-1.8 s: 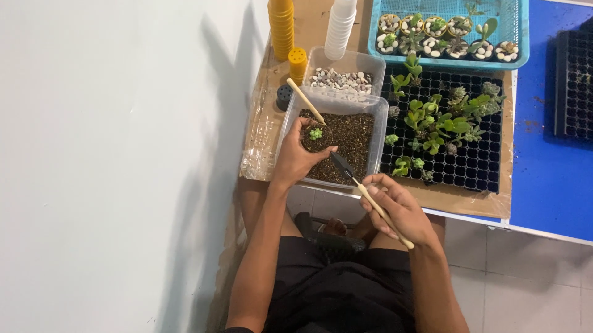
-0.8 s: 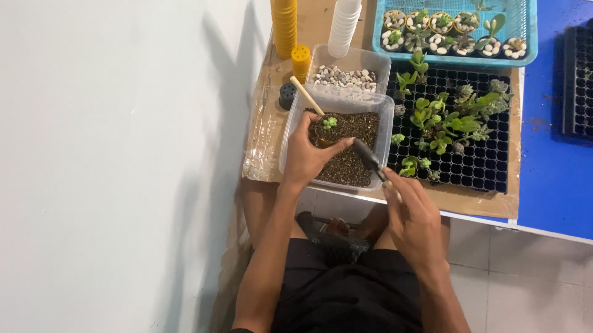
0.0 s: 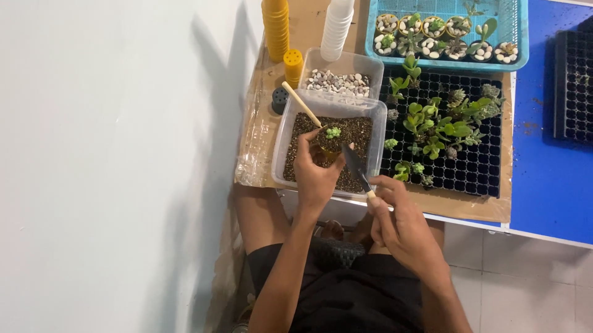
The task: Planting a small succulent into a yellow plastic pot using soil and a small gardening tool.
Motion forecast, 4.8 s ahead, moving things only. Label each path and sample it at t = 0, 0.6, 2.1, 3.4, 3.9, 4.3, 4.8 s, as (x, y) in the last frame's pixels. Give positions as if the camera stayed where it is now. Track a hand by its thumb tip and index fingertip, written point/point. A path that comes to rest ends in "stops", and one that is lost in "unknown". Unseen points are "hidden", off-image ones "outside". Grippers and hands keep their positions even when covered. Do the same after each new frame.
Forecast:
mini black trowel with wooden handle: (372, 195) (361, 195) (376, 178) (380, 171) (384, 175) (384, 171) (371, 177)
right hand: (374, 201)/(369, 181) (358, 202)/(354, 183) (381, 185)/(371, 174) (384, 176)/(374, 166) (386, 182)/(376, 172) (388, 178)/(378, 168) (374, 184)/(365, 173)

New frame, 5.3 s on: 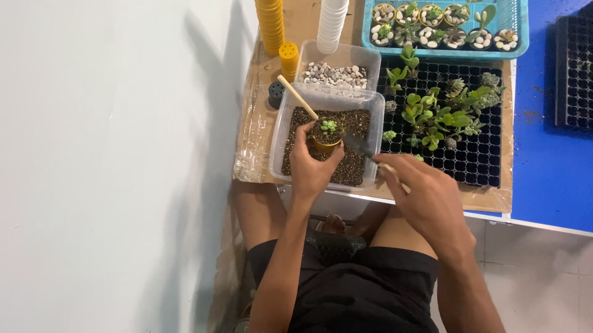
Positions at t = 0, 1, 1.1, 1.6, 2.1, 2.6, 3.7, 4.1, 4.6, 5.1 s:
mini black trowel with wooden handle: (381, 165) (378, 161) (380, 161) (379, 161) (385, 159) (384, 151) (385, 155) (385, 157) (385, 153) (388, 150)
right hand: (385, 172)/(374, 161) (385, 167)/(372, 158) (388, 168)/(375, 159) (387, 170)/(374, 161) (397, 168)/(384, 149) (395, 163)/(388, 146) (397, 165)/(386, 149) (399, 165)/(385, 150) (399, 162)/(386, 148) (402, 159)/(390, 146)

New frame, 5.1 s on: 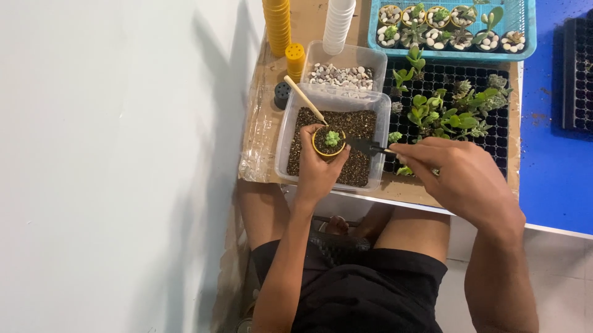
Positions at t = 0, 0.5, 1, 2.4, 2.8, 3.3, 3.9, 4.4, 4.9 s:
small yellow pot with succulent: (329, 142) (331, 140) (331, 138) (330, 148) (332, 143) (334, 142) (332, 146) (334, 148) (339, 149)
mini black trowel with wooden handle: (394, 152) (395, 150) (394, 149) (396, 153) (396, 155) (400, 147) (400, 147) (396, 160) (405, 144)
left hand: (349, 151)/(326, 129) (350, 148)/(331, 129) (348, 149)/(336, 128) (354, 156)/(328, 133) (356, 153)/(331, 135) (354, 151)/(338, 133) (351, 155)/(339, 140) (355, 160)/(333, 134) (354, 162)/(342, 143)
right hand: (407, 161)/(395, 148) (406, 158)/(396, 147) (411, 161)/(398, 147) (412, 161)/(399, 150) (413, 163)/(399, 152) (417, 157)/(404, 144) (417, 158)/(406, 146) (414, 167)/(398, 157) (418, 152)/(410, 139)

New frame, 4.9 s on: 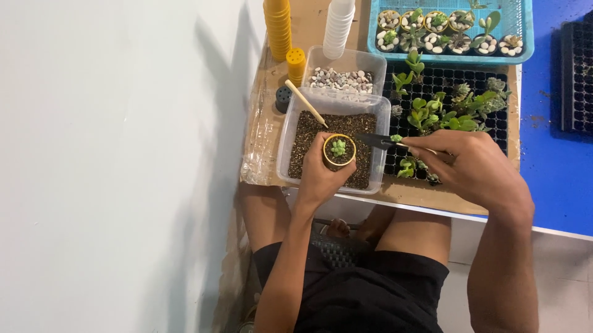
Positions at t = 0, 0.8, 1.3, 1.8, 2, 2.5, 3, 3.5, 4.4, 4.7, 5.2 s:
small yellow pot with succulent: (339, 151) (337, 152) (336, 152) (338, 152) (337, 152) (325, 134) (340, 152) (348, 159) (352, 155) (351, 157) (351, 161)
mini black trowel with wooden handle: (404, 145) (397, 149) (392, 163) (394, 158) (401, 144) (342, 170) (334, 172) (326, 173) stops
left hand: (354, 163)/(343, 144) (352, 166)/(345, 150) (352, 168)/(345, 148) (353, 166)/(345, 148) (352, 165)/(344, 145) (346, 142)/(324, 121) (313, 179)/(316, 120) (314, 160)/(326, 127) (327, 142)/(332, 140) (325, 137)/(322, 114) (321, 136)/(322, 138)
right hand: (417, 153)/(409, 141) (409, 157)/(401, 150) (411, 170)/(394, 159) (411, 165)/(402, 159) (413, 154)/(407, 140) (347, 177)/(348, 165) (330, 170)/(347, 139) (337, 174)/(357, 146) (342, 171)/(361, 142) (337, 173)/(358, 145) (339, 176)/(358, 147)

